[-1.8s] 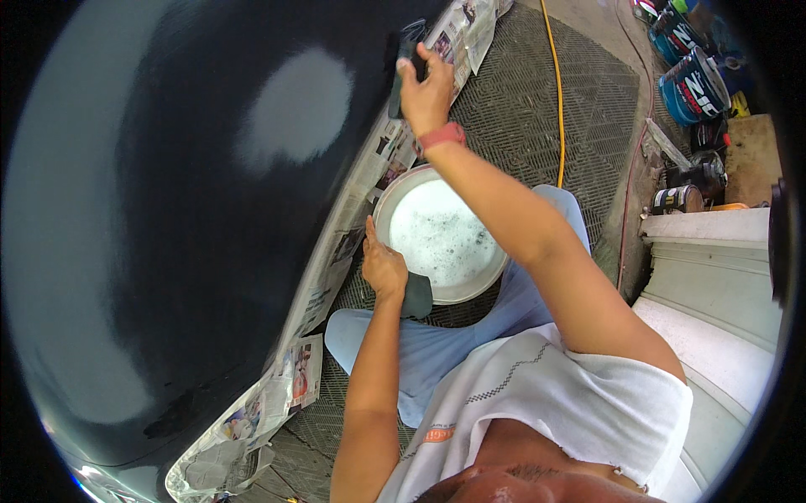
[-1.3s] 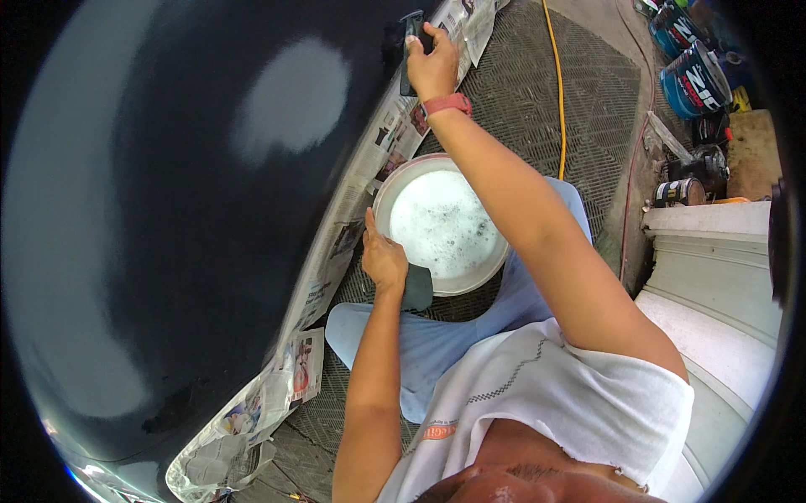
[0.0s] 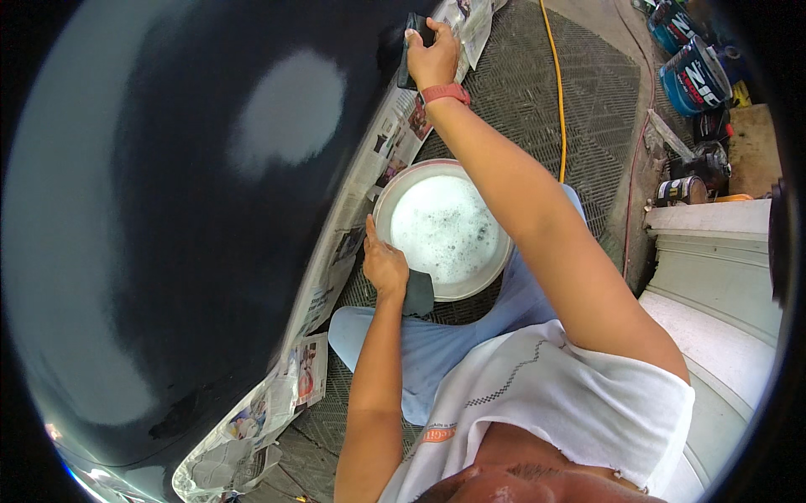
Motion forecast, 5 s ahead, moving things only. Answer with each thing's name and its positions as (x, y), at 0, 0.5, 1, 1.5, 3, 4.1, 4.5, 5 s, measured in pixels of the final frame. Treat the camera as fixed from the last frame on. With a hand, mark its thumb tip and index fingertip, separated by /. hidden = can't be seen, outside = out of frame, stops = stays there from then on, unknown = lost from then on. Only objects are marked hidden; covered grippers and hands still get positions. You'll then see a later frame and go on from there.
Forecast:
black sanding block: (413, 48) (393, 80) (415, 54) (404, 56) (435, 201) (448, 204) (460, 207) (496, 161)
dark gray cloth: (419, 293) (417, 295) (420, 291) (415, 291) (411, 286) (422, 283) (418, 269) (407, 231)
white plastic bucket: (443, 230) (443, 230) (443, 230) (443, 230) (443, 230) (443, 230) (443, 230) (438, 207)
left hand: (383, 244)/(364, 216) (380, 245)/(360, 218) (384, 241)/(366, 213) (381, 240)/(363, 213) (416, 273)/(366, 266) (414, 268)/(376, 258) (411, 254)/(380, 234) (407, 223)/(382, 197)
right hand: (407, 32)/(429, 20) (387, 71)/(404, 53) (416, 33)/(431, 29) (397, 46)/(414, 28) (437, 216)/(434, 194) (454, 214)/(450, 191) (466, 224)/(463, 201) (494, 168)/(501, 144)

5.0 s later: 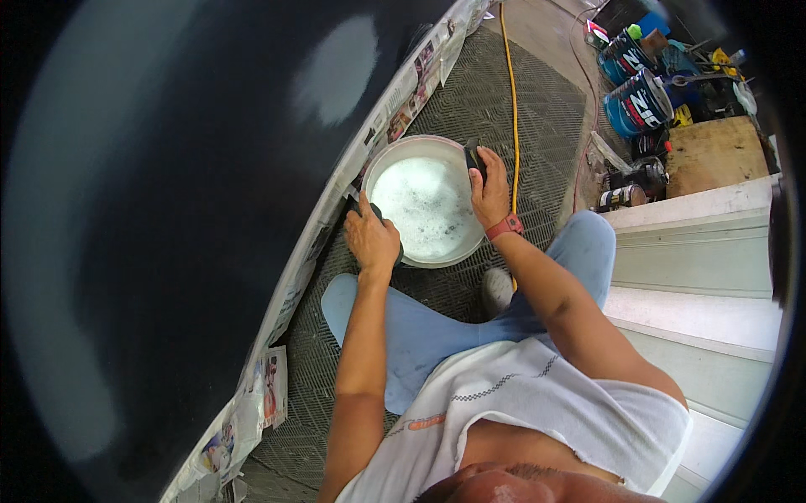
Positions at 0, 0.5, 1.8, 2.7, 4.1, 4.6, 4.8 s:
black sanding block: (475, 163) (482, 124) (435, 136) (467, 148) outside hidden hidden
dark gray cloth: (383, 229) (369, 229) (365, 238) (368, 242) (369, 198) stops
white plastic bucket: (423, 201) (424, 199) (427, 197) (425, 197) (442, 166) stops
left hand: (384, 221)/(359, 194) (367, 220)/(348, 198) (361, 225)/(344, 226) (368, 223)/(340, 246) (383, 192)/(355, 205) stops
right hand: (473, 170)/(481, 149) (492, 107)/(484, 110) (427, 116)/(418, 128) (456, 128)/(449, 142) unknown

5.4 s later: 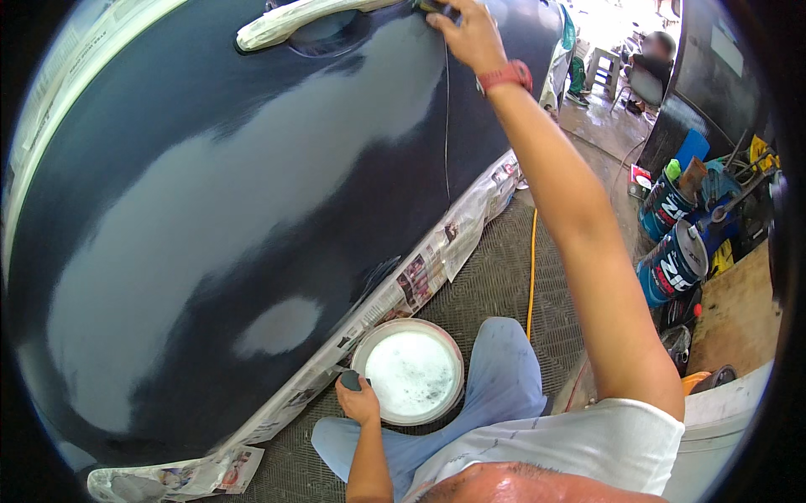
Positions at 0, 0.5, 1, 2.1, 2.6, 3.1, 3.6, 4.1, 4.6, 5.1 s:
black sanding block: (432, 6) (422, 52) (429, 16) (432, 5) (432, 10) (427, 40) (460, 44) (446, 65) (451, 39) (460, 82)
right hand: (431, 26)/outside (415, 72)/(418, 42) (425, 31)/(431, 7) (426, 18)/outside (427, 29)/(427, 5) (423, 58)/(424, 30) (461, 46)/outside (454, 64)/outside (461, 41)/outside (466, 81)/(428, 25)

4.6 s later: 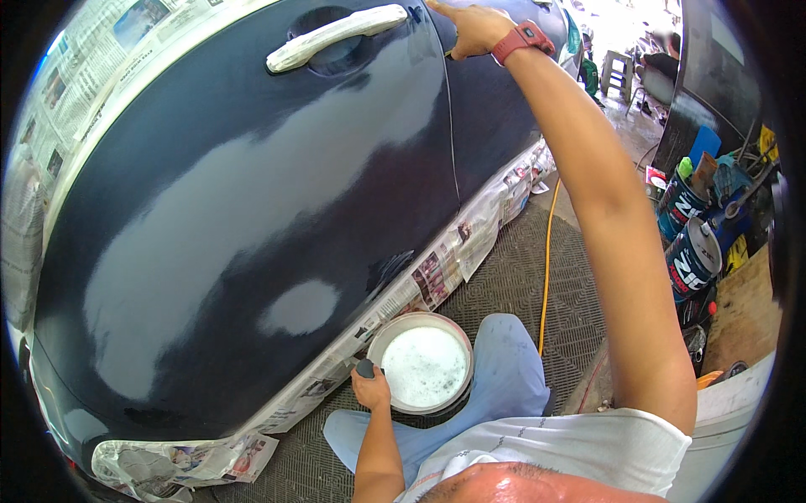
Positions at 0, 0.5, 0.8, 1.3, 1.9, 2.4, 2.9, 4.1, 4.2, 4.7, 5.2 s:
black sanding block: (453, 53) (465, 91) (431, 25) (437, 22) (438, 31) (429, 30) (413, 61) (429, 23) (425, 25) (423, 337) (429, 357)
dark gray cloth: (365, 368) (366, 370) (362, 373) (367, 371) (367, 372) (368, 371) (364, 373) (369, 369) (369, 369) (362, 368) (418, 354)
left hand: (375, 368)/(358, 369) (376, 369)/(358, 370) (372, 371)/(355, 371) (378, 371)/(361, 371) (378, 371)/(360, 371) (377, 371)/(360, 371) (374, 372)/(356, 372) (377, 369)/(361, 369) (377, 369)/(360, 369) (373, 363)/(352, 365) (422, 358)/(397, 346)
right hand: (461, 54)/(429, 3) (469, 90)/(433, 41) (426, 36)/(426, 12) (436, 30)/(433, 10) (432, 45)/(431, 24) (429, 43)/(428, 22) (414, 73)/(411, 50) (418, 41)/(424, 21) (412, 42)/(418, 22) (417, 329)/(416, 308) (429, 368)/(420, 348)

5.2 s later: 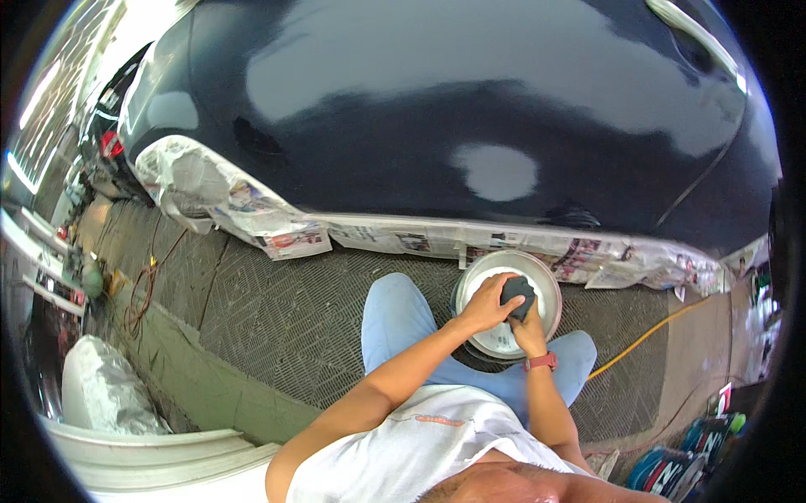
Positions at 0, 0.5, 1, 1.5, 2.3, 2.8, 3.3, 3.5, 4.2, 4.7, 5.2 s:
black sanding block: (510, 307) (491, 318) (492, 321) stops
dark gray cloth: (518, 296) (502, 310) (499, 306) (523, 281) (508, 283) (517, 291) (538, 302) (543, 310) (518, 313) (519, 300) (508, 297)
left hand: (523, 302)/(516, 273) (493, 296)/(493, 271) (326, 368)/(300, 318) unknown
right hand: (509, 314)/(520, 293) (493, 323)/(495, 314) (508, 310)/(510, 299) (512, 285)/(517, 275) (520, 295)/(518, 275) (545, 306)/(545, 284) (551, 295)/(555, 283) (578, 318)/(582, 311) (561, 296)/(550, 296) (560, 281)/(551, 279) (529, 271)/(528, 285)

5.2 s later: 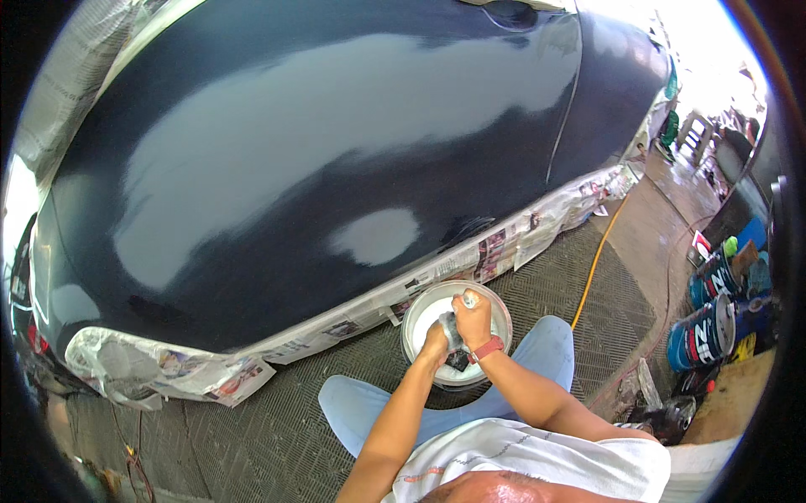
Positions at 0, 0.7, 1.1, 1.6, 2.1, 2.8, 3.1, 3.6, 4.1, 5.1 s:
dark gray cloth: (451, 329) (471, 333) (471, 335) (457, 333) (443, 331) (450, 349) (451, 353) (452, 355) (451, 353) (454, 329)
left hand: (453, 313)/(460, 317) (454, 339)/(458, 323) (457, 327)/(462, 315) (452, 334)/(455, 323) (444, 343)/(432, 325) (439, 347)/(426, 327) (438, 347)/(426, 330) (440, 348)/(426, 333) (438, 349)/(426, 332) (449, 343)/(433, 322)
right hand: (455, 298)/(462, 310) (473, 328)/(467, 292) (464, 352)/(456, 337) (454, 338)/(456, 320) (455, 340)/(449, 317) (457, 373)/(465, 353) (460, 381)/(468, 359) (463, 386)/(470, 363) (458, 382)/(465, 360) (464, 332)/(475, 317)

